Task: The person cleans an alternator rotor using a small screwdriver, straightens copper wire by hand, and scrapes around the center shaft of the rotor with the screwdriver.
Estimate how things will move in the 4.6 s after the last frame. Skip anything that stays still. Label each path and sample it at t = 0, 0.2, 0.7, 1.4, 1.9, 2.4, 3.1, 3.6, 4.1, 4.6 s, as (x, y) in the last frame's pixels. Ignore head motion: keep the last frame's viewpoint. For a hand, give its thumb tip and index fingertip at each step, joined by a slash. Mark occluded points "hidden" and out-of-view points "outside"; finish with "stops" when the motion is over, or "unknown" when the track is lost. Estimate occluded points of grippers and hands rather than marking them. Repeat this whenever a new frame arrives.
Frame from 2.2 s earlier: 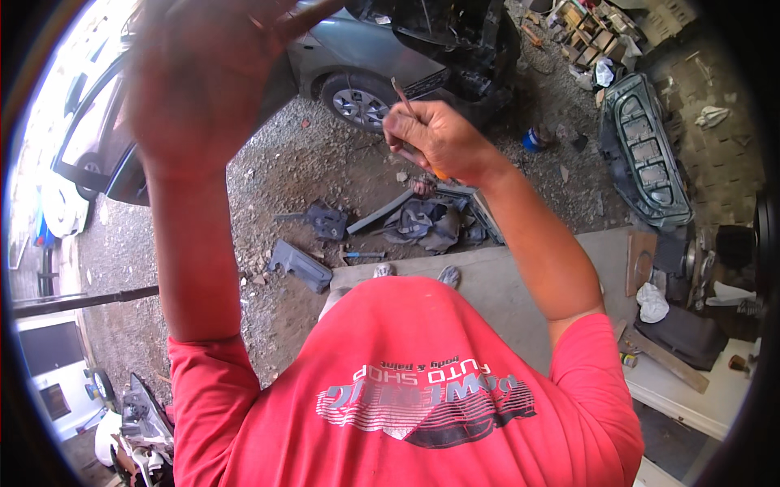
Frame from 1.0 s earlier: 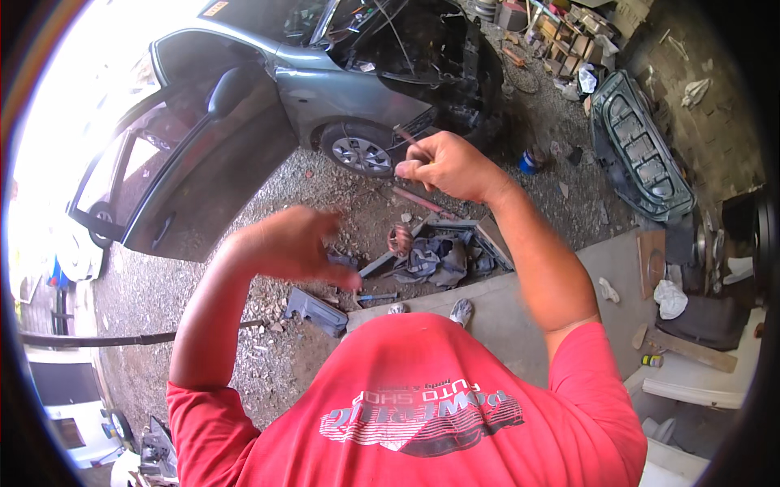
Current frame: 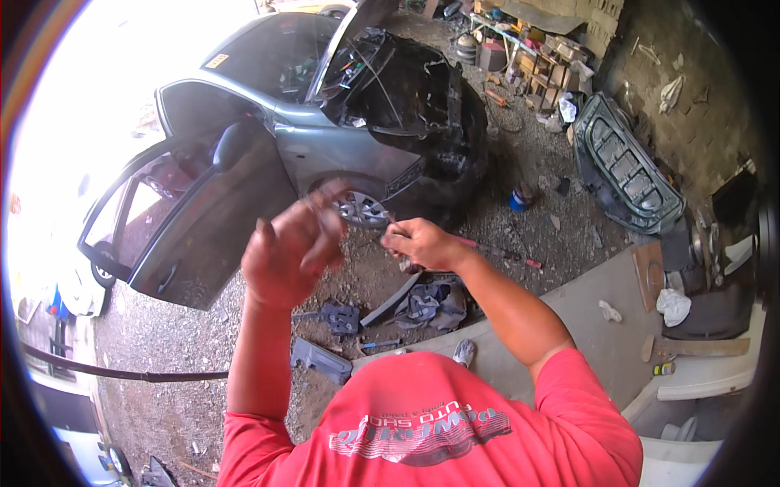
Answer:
small flathead screwdriver with yellow-orange handle: (402, 231) (400, 236) (402, 243) (443, 282) (443, 269) (410, 263) (404, 274) (447, 224) hidden hidden
round rotor with copper windings: (408, 264) (394, 278) (378, 280) (346, 257) (394, 278) (411, 304) (393, 293) hidden hidden hidden
left hand: (260, 232)/(335, 204) (365, 317)/(358, 277) (331, 196)/(364, 199) (317, 178)/(331, 186) (372, 142)/(390, 154) (394, 142)/(407, 129) (314, 74)/(339, 76) (365, 297)/(361, 290) (287, 199)/(344, 193) (344, 259)/(353, 241)
right hand: (382, 245)/(389, 255) (392, 258)/(399, 257) (393, 262)/(391, 255) (425, 282)/(423, 277) (425, 272)/(425, 260) (396, 273)/(391, 264) (386, 277)/(388, 286) (423, 209)/(422, 224) (396, 270)/(400, 279) (392, 240)/(396, 249)

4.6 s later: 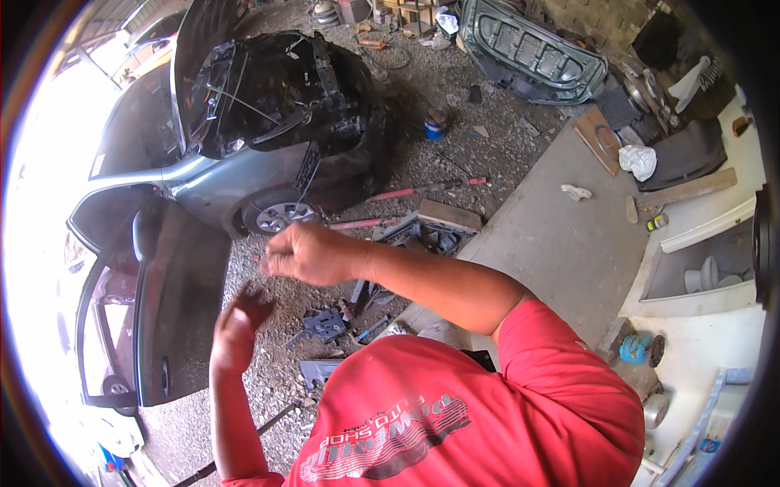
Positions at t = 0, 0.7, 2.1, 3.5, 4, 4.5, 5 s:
small flathead screwdriver with yellow-orange handle: hidden (334, 332) hidden (292, 237) (328, 225) (287, 180) (280, 168)
round rotor with copper windings: hidden hidden hidden (351, 277) (340, 287) (326, 281) (321, 264)
thin copper wire wound into a coil: hidden hidden hidden (261, 244) (273, 242) (250, 228) (249, 266)
left hand: (238, 317)/(252, 284) (276, 327)/(290, 345) (253, 312)/(266, 296) (120, 272)/(112, 245) (107, 257)/(95, 229) (96, 322)/(83, 294) (259, 352)/(253, 316)
right hand: (269, 274)/(284, 275) (297, 331)/(296, 333) (293, 331)/(301, 326) (280, 262)/(301, 265) (302, 238)/(324, 248) (275, 198)/(301, 206) (269, 189)/(295, 192)

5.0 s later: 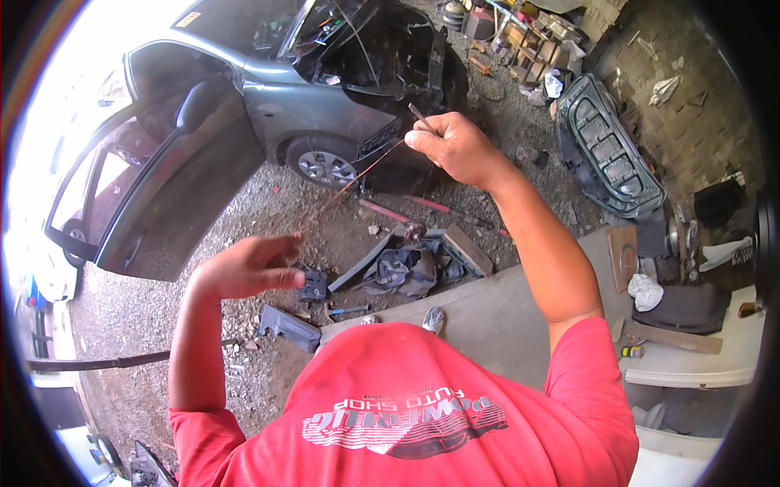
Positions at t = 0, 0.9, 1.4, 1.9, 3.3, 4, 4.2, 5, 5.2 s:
small flathead screwdriver with yellow-orange handle: (431, 128) (374, 186) (341, 180) (409, 130) (390, 173) (446, 152) (464, 136) (403, 221) (405, 204)
round rotor with copper windings: (414, 230) (355, 294) (362, 265) (368, 261) (397, 240) (361, 248) (360, 260) hidden hidden
thin copper wire wound into a coil: (341, 192) (334, 235) (294, 150) (330, 199) (190, 138) (310, 72) (331, 150) (331, 216) (331, 199)
left hand: (299, 279)/(298, 240) (309, 282)/(339, 245) (283, 191)/(299, 141) (300, 268)/(322, 212) (149, 152)/(187, 121) (223, 127)/(284, 94) (281, 210)/(330, 164) (264, 244)/(315, 220) (326, 226)/(334, 203)
right hand: (408, 138)/(431, 156) (358, 198)/(379, 212) (323, 197)/(326, 208) (380, 146)/(401, 166) (380, 181)/(396, 201) (406, 147)/(431, 172) (429, 104)/(449, 135) (373, 210)/(374, 221) (371, 205)/(375, 214)

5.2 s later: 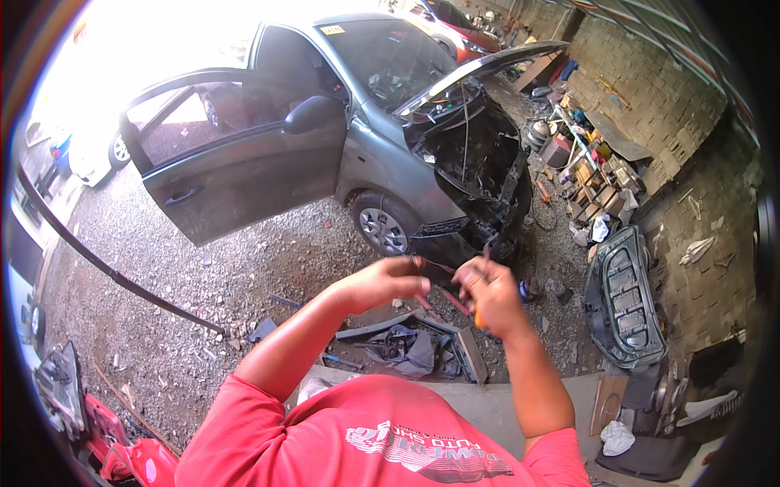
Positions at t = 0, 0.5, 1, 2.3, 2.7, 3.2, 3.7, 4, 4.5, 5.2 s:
small flathead screwdriver with yellow-orange handle: (483, 292) (437, 299) (490, 297) (499, 254) (479, 250) (469, 314) (480, 301) (478, 295) (473, 210) (473, 222)
thin copper wire wound into a coil: (429, 264) (425, 255) (470, 291) (488, 245) hidden hidden hidden hidden hidden hidden
red-handled cutting pliers: hidden hidden hidden (415, 120) (415, 120) (415, 120) (415, 120) (416, 120) (454, 213) (451, 175)
left hand: (422, 283)/(425, 268) (430, 272)/(437, 265) (469, 291)/(472, 300) (486, 246)/(476, 251) (443, 182)/(441, 185) (415, 125)/(411, 125) (415, 122)/(409, 121) (421, 118)/(418, 119) (456, 214)/(450, 221) (446, 180)/(444, 183)
right hand: (458, 282)/(456, 291) (434, 302)/(432, 306) (468, 298)/(465, 307) (491, 248)/(491, 248) (473, 238)/(475, 239) (464, 306)/(463, 310) (474, 292)/(473, 297) (473, 288)/(472, 291) (466, 210)/(470, 200) (462, 216)/(476, 215)

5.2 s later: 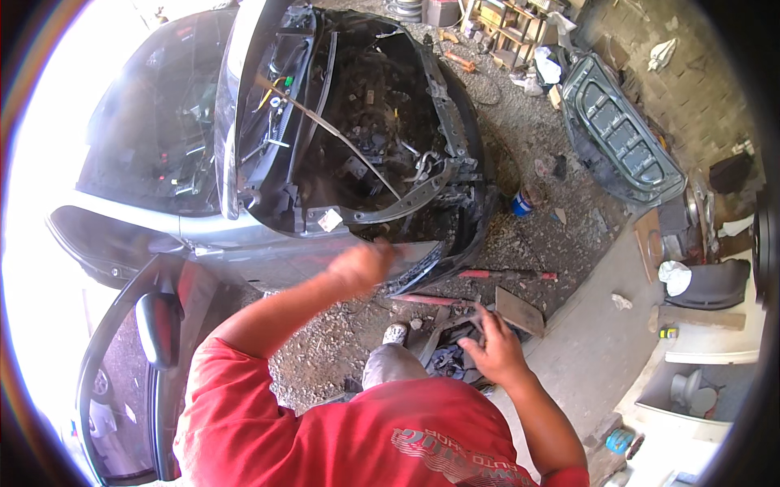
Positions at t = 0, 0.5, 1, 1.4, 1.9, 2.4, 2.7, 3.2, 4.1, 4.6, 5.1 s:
small flathead screwdriver with yellow-orange handle: (483, 338) (514, 386) (507, 397) (480, 444) (479, 457) (486, 462) (478, 452) (517, 389) (536, 355) (537, 365) (537, 348)
round rotor with copper windings: hidden hidden hidden hidden (448, 369) (448, 365) (465, 373) (520, 355) (469, 335) (512, 352) (490, 341)
red-handled cutting pliers: (388, 252) (261, 151) (260, 163) stops
left hand: (384, 257)/(382, 254) (263, 154)/(258, 156) (373, 292)/(370, 274) (408, 373)/(405, 362) (432, 383)/(432, 380) (443, 378)/(449, 372) (458, 387)/(459, 373) (519, 326)/(525, 349) (446, 301)/(493, 314) (484, 381)/(509, 314) (489, 377)/(492, 307)
right hand: (462, 344)/(477, 310) (500, 384)/(508, 375) (498, 400)/(505, 393) (479, 443)/(479, 445) (471, 459)/(478, 454) (478, 462)/(484, 459) (473, 454)/(480, 451) (513, 390)/(512, 391) (521, 365)/(525, 334) (536, 365)/(520, 319) (522, 357)/(533, 312)

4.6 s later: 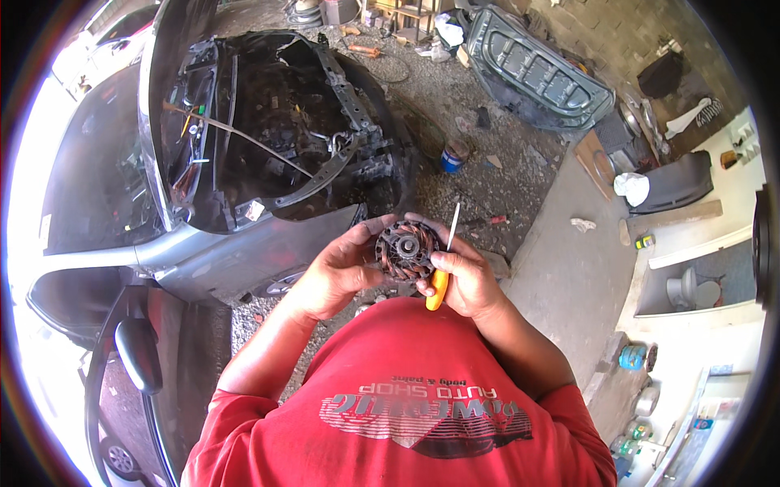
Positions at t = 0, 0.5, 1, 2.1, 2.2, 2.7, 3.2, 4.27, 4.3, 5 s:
small flathead screwdriver with yellow-orange handle: (445, 259) (438, 243) (452, 259) (450, 262) (451, 263) (449, 264) (438, 264) (432, 273) (431, 274) (427, 279)
round rotor with copper windings: (407, 250) (381, 245) (372, 243) (364, 248) (365, 248) (366, 249) (369, 250) (376, 247) (378, 247) (385, 242)
left hand: (380, 279)/(394, 217) (394, 282)/(375, 216) (393, 280)/(360, 216) (378, 289)/(349, 212) (378, 289)/(348, 212) (378, 291)/(351, 215) (376, 289)/(362, 215) (375, 290)/(364, 209) (376, 289)/(364, 208) (393, 281)/(371, 211)
right hand: (438, 256)/(412, 221) (425, 256)/(421, 211) (451, 277)/(439, 241) (451, 275)/(440, 243) (451, 275)/(440, 243) (449, 277)/(439, 244) (452, 279)/(429, 249) (455, 291)/(433, 263) (454, 291)/(431, 263) (436, 294)/(422, 264)

